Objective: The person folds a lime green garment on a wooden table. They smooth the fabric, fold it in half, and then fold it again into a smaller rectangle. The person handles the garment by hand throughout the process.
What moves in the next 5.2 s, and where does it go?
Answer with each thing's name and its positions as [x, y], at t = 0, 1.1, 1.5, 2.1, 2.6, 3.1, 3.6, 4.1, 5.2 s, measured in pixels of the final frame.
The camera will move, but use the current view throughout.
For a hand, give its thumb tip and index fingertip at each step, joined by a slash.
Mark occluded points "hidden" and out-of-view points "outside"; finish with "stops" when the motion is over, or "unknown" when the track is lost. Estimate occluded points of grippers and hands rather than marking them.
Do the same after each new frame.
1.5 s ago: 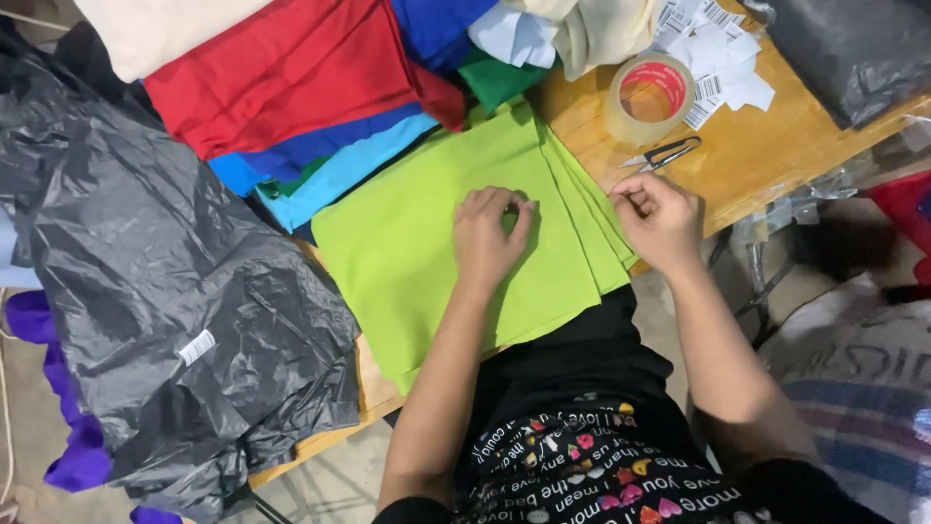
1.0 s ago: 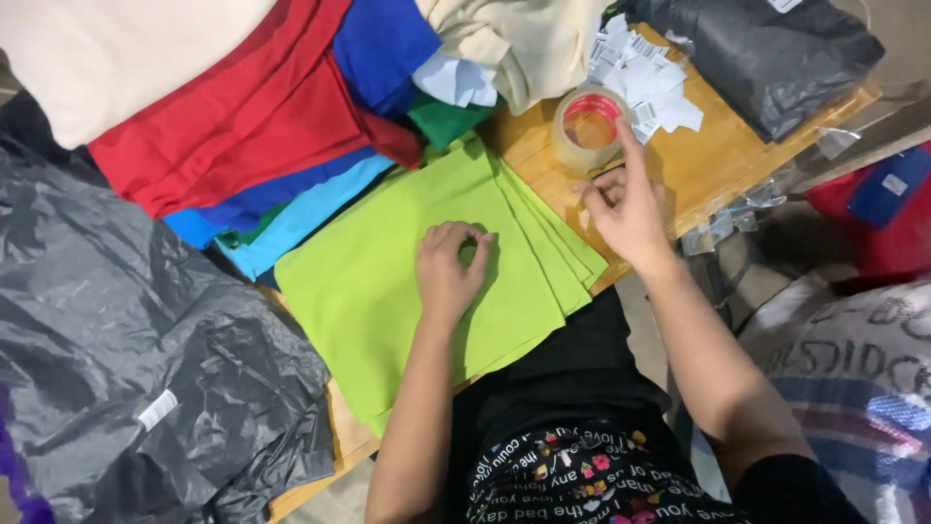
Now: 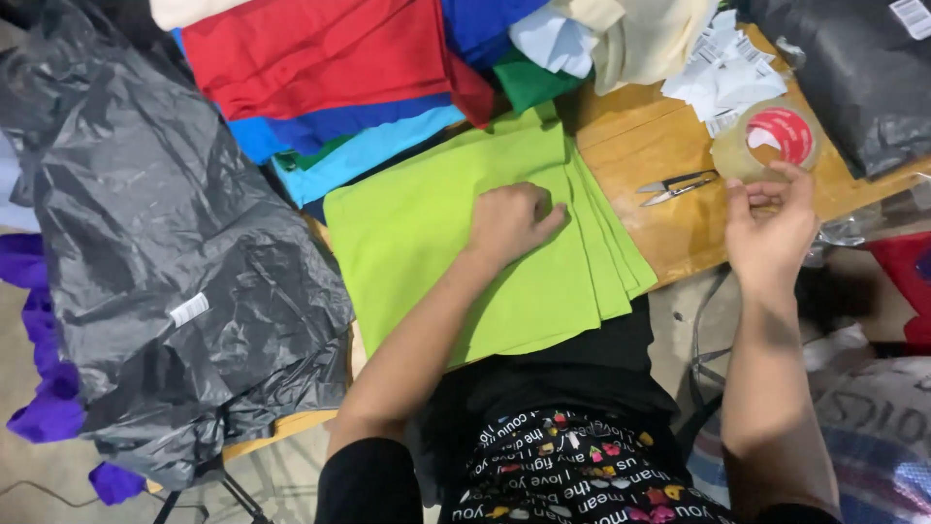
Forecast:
lime green garment: [480, 247] [468, 260] [471, 252] [467, 250] [440, 267] [420, 264] [441, 251] [450, 253] [390, 277]
left hand: [559, 209]/[533, 225] [549, 174]/[543, 145] [547, 156]/[530, 123] [375, 206]/[375, 189] [314, 342]/[324, 311] [243, 305]/[234, 276] [198, 308]/[178, 295] [277, 298]/[226, 277] [587, 312]/[520, 207]
right hand: [737, 180]/[771, 162] [579, 189]/[584, 168] [590, 178]/[594, 164] [585, 181]/[595, 158] [575, 222]/[610, 201] [646, 170]/[655, 156] [725, 139]/[729, 121] [677, 172]/[694, 137] [571, 234]/[557, 212]

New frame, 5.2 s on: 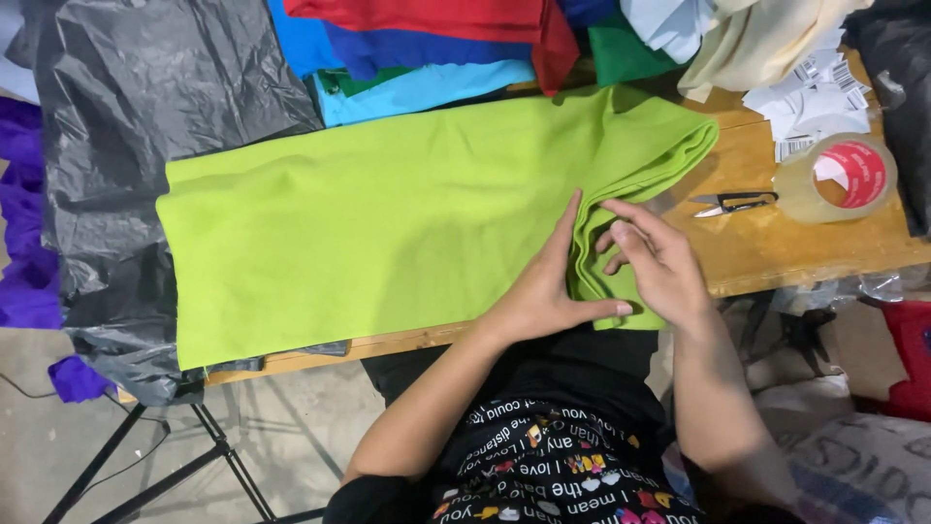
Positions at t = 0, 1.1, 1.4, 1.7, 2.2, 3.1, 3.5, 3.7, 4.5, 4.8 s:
lime green garment: [429, 233] [437, 233] [448, 232] [456, 233] [477, 230] [474, 235] [470, 224] [468, 228] [492, 253] [491, 239]
left hand: [629, 314]/[578, 191] [624, 276]/[615, 251] [676, 273]/[693, 266] [728, 295]/[734, 261] [701, 278]/[731, 267] [541, 148]/[548, 140] [348, 128]/[358, 115] [374, 147]/[365, 119] [591, 62]/[589, 75] [555, 96]/[631, 40]
right hand: [618, 230]/[608, 204] [684, 259]/[706, 220] [703, 284]/[730, 240] [728, 287]/[737, 260] [709, 291]/[731, 267] [792, 279]/[800, 282] [770, 285]/[775, 276] [769, 287]/[770, 265] [604, 248]/[670, 181] [664, 171]/[651, 141]

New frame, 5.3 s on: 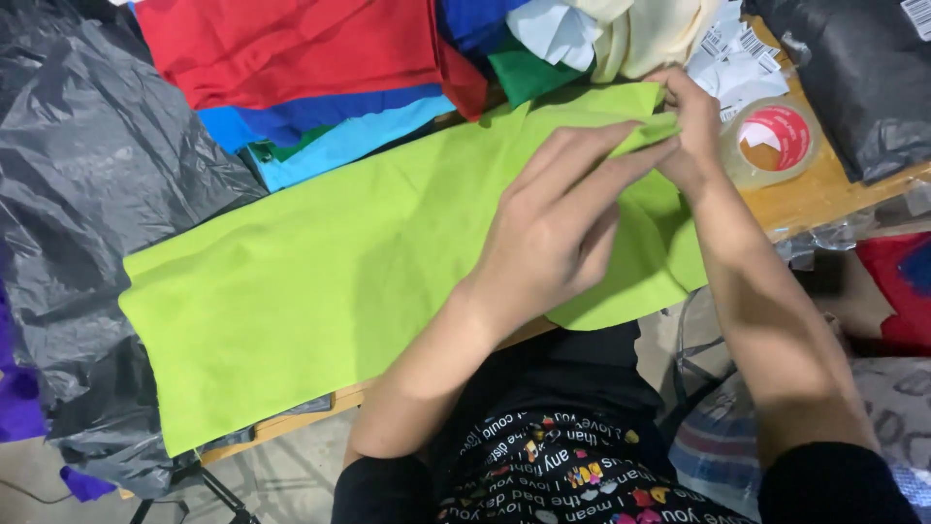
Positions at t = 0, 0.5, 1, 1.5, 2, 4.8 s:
lime green garment: [415, 255] [418, 254] [363, 284] [391, 252] [424, 268] [466, 285]
left hand: [598, 187]/[657, 151] [534, 240]/[574, 210] [421, 215]/[402, 191] [435, 312]/[408, 260] [290, 352]/[251, 341] [148, 266]/[148, 301]
right hand: [636, 107]/[633, 94] [657, 75]/[655, 73] [553, 180]/[583, 116] unknown

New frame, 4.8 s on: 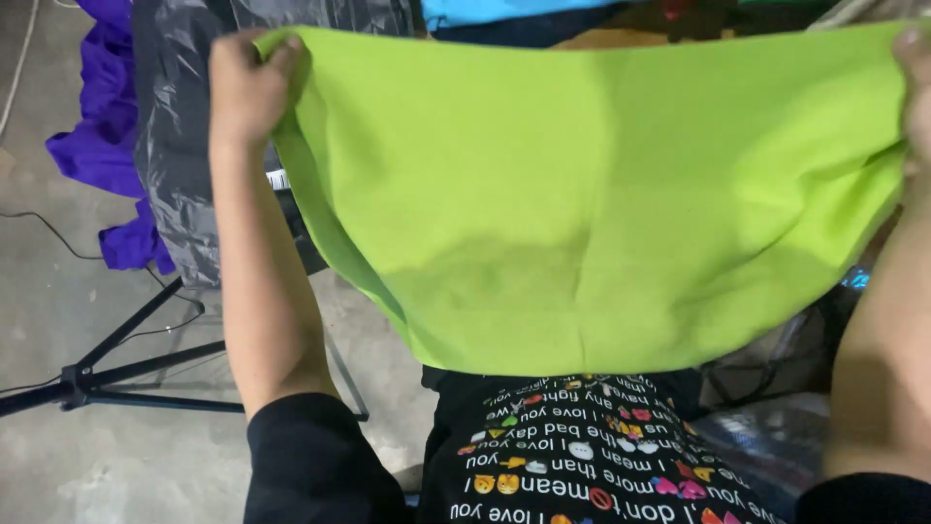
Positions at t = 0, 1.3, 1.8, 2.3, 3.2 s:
lime green garment: [582, 196] [561, 222] [578, 217] [575, 257] [561, 236]
left hand: [298, 42]/[290, 74] [417, 234]/[406, 251] [399, 284]/[405, 290] [481, 201]/[469, 182] [393, 189]/[396, 163]
right hand: [905, 34]/[888, 28] outside unknown

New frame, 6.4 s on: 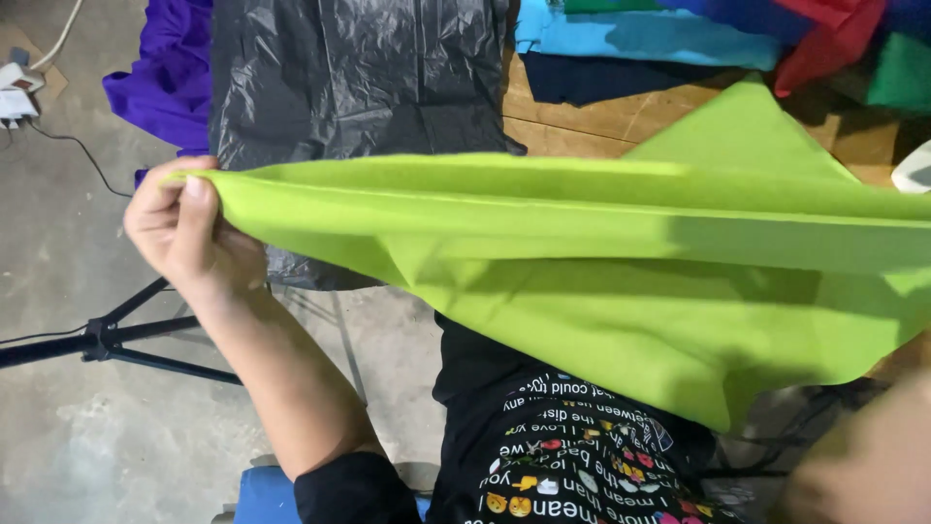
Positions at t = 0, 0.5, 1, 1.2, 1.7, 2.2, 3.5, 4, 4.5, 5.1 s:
lime green garment: [626, 269] [635, 239] [632, 229] [624, 239] [660, 219] [675, 225] [681, 249] [691, 261] [713, 269] [709, 271]
left hand: [204, 175]/[208, 170] [327, 122]/[325, 112] [367, 120]/[356, 108] [457, 173]/[447, 158] [590, 245]/[591, 237] [594, 253]/[606, 242] [585, 119]/[588, 120] [596, 32]/[613, 13] [615, 140]/[625, 132] [623, 128]/[623, 123]

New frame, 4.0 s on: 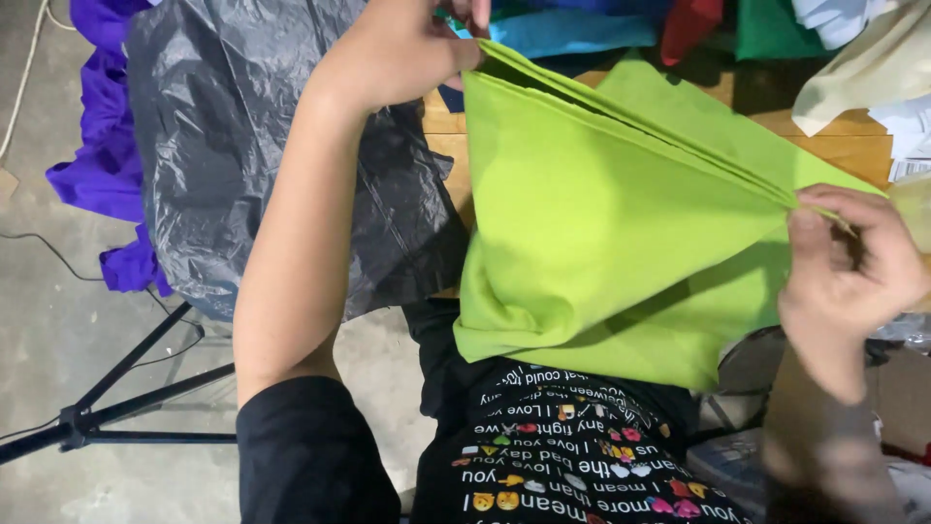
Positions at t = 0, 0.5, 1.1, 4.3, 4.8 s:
lime green garment: [611, 240] [630, 244] [632, 245] [805, 223] [718, 213]
left hand: [474, 48]/[483, 30] [504, 145]/[513, 136] [517, 131]/[515, 127] [548, 257]/[566, 235] [483, 224]/[478, 205]
right hand: [802, 202]/[805, 201] [807, 220]/[816, 214] [808, 222]/[813, 214] unknown

